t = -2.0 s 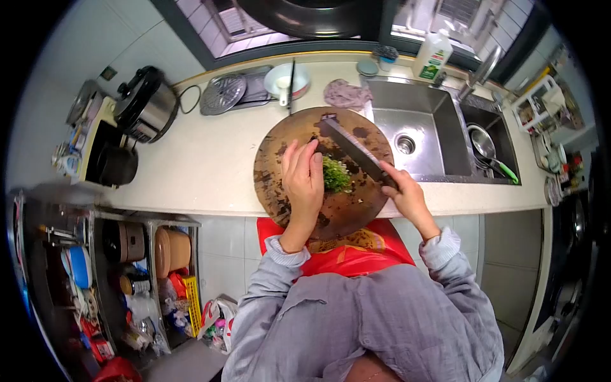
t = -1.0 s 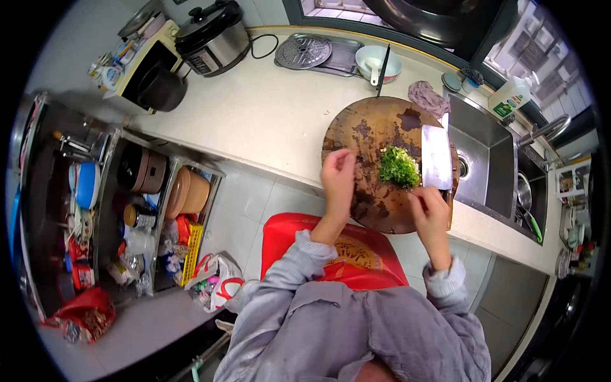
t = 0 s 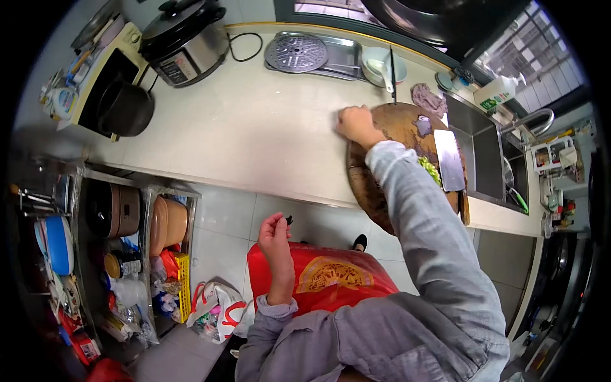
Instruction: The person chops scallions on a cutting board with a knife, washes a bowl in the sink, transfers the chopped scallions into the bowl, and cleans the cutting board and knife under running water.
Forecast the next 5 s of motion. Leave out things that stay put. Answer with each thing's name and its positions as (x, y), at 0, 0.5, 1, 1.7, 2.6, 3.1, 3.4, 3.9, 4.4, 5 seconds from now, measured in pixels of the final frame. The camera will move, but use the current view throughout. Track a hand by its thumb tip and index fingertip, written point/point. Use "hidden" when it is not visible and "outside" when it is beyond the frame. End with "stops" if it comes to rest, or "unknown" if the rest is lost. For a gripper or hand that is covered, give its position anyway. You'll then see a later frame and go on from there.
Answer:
blue-and-white patterned bowl: hidden hidden hidden hidden hidden hidden hidden (261, 231) (404, 206) (456, 198)
grey cabinet door with metal edge: hidden hidden hidden (262, 197) (219, 228) (219, 228) (219, 228) (219, 228) (258, 222) hidden
left hand: (281, 219)/(281, 215) (420, 170)/(419, 167) (429, 149)/(422, 141) (204, 247)/(211, 250) (218, 257)/(211, 253) (246, 253)/(241, 249) (241, 257)/(235, 252) (200, 254)/(184, 249) (258, 248)/(242, 241) (450, 187)/(445, 177)
right hand: (342, 122)/(344, 122) (487, 167)/(488, 159) (450, 245)/(448, 247) (302, 204)/(300, 196) (276, 191)/(278, 189) (256, 157)/(257, 149) (273, 167)/(274, 159) (276, 251)/(275, 242) (408, 234)/(421, 233) (461, 215)/(466, 211)

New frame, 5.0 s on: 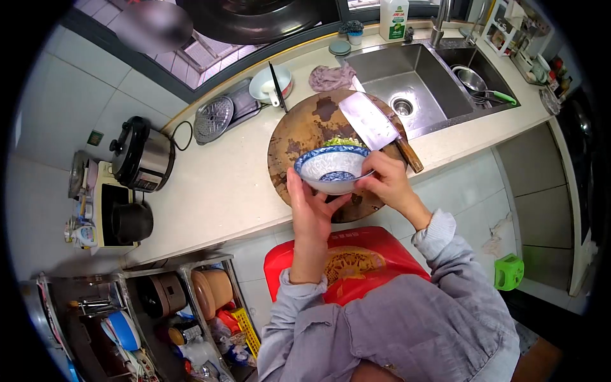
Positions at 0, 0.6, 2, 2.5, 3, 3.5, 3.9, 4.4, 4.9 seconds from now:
blue-and-white patterned bowl: (333, 170) (356, 145) (425, 62) (414, 76) (420, 78) (436, 80) (430, 83) (433, 90) (437, 89)
left hand: (297, 172)/(313, 159) (349, 175)/(312, 138) (428, 77)/(426, 74) (410, 78)/(400, 69) (416, 80)/(407, 76) (430, 67)/(418, 72) (431, 80)/(429, 83) (438, 89)/(435, 89) (423, 73)/(425, 78)
right hand: (358, 180)/(365, 172) (374, 157)/(376, 134) (438, 63)/(435, 49) (426, 86)/(426, 87) (433, 85)/(429, 75) (444, 66)/(441, 78) (427, 72)/(422, 75) (427, 74)/(423, 77) (440, 73)/(433, 81)

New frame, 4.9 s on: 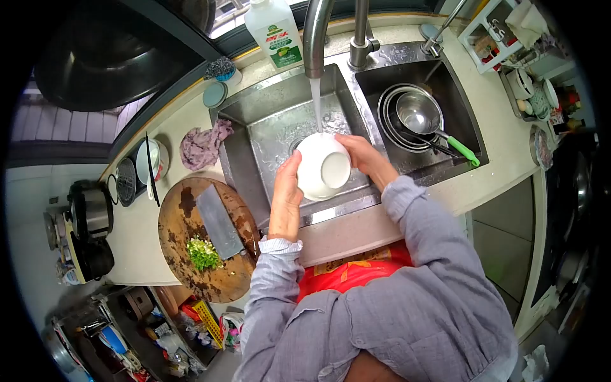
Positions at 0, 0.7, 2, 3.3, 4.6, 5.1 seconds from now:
blue-and-white patterned bowl: (323, 166) (325, 155) (319, 158) (321, 155) (318, 159) (324, 149)
left hand: (296, 150)/(306, 150) (301, 154)/(309, 146) (287, 155)/(298, 149) (294, 133)/(302, 137) (311, 158)/(306, 172) (316, 181)/(315, 154)
right hand: (337, 133)/(327, 143) (346, 133)/(337, 134) (339, 133)/(327, 137) (323, 127)/(321, 132) (315, 138)/(313, 146) (342, 143)/(331, 122)

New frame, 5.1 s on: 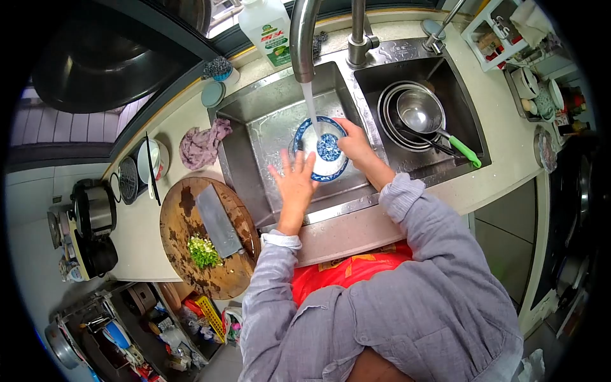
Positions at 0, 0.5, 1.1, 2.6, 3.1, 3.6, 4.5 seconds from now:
blue-and-white patterned bowl: (322, 149) (314, 141) (314, 152) (313, 143) (321, 161) (304, 149) (323, 156)
left hand: (314, 181)/(312, 154) (317, 164)/(289, 135) (302, 166)/(301, 157) (316, 164)/(307, 151) (306, 176)/(310, 165) (311, 164)/(319, 157) (312, 171)/(314, 159)
right hand: (339, 143)/(328, 122) (325, 150)/(324, 151) (330, 141)/(320, 132) (335, 148)/(333, 128) (328, 130)/(317, 129) (315, 156)/(313, 134) (344, 154)/(333, 139)

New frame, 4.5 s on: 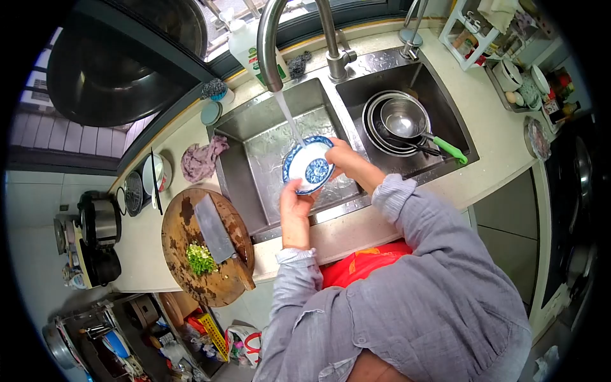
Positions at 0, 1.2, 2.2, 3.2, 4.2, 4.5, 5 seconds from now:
blue-and-white patterned bowl: (308, 164) (299, 159) (294, 143) (308, 150) (296, 155) (290, 159) (269, 170)
left hand: (299, 179)/(302, 169) (297, 181)/(292, 164) (303, 162)/(307, 154) (291, 159)/(296, 150) (301, 178)/(293, 165) (288, 182)/(269, 162) (257, 193)/(248, 173)
right hand: (326, 160)/(317, 148) (320, 155)/(316, 148) (297, 136)/(292, 122) (328, 148)/(320, 141) (346, 71)/(349, 68) (337, 36)/(339, 35) (341, 38)/(336, 38)

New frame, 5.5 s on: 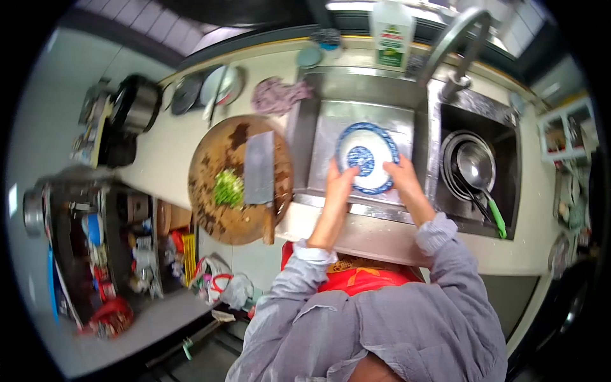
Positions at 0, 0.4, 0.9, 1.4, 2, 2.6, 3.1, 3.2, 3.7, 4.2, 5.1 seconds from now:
cleaver with wooden handle: (260, 172) (260, 172) (260, 172) (251, 175) (266, 203) (220, 192) (200, 167) (207, 166) (246, 180) (238, 186) (206, 167)
blue-and-white patterned bowl: (367, 158) (374, 155) (215, 163) (198, 156) stops
pile of chopped scallions: (229, 188) (229, 188) (229, 188) (229, 188) (229, 188) (206, 177) (185, 172) stops
left hand: (357, 170)/(347, 153) (346, 176)/(352, 146) (197, 179)/(188, 161) (186, 167)/(188, 164) (215, 184)/(213, 172) (203, 181)/(197, 170) (184, 151)/(185, 151) (181, 153)/(182, 153) (167, 155)/(168, 151) (172, 146)/(180, 143) (166, 148)/(179, 143)
right hand: (383, 161)/(384, 155) (392, 165)/(394, 160) (277, 218)/(287, 203) (253, 220)/(260, 201) (265, 250)/(275, 231) (215, 238)/(220, 218) (200, 214)/(203, 193) (206, 213)/(210, 192) (246, 230)/(254, 208) (239, 237)/(250, 214) (208, 210)/(212, 185)

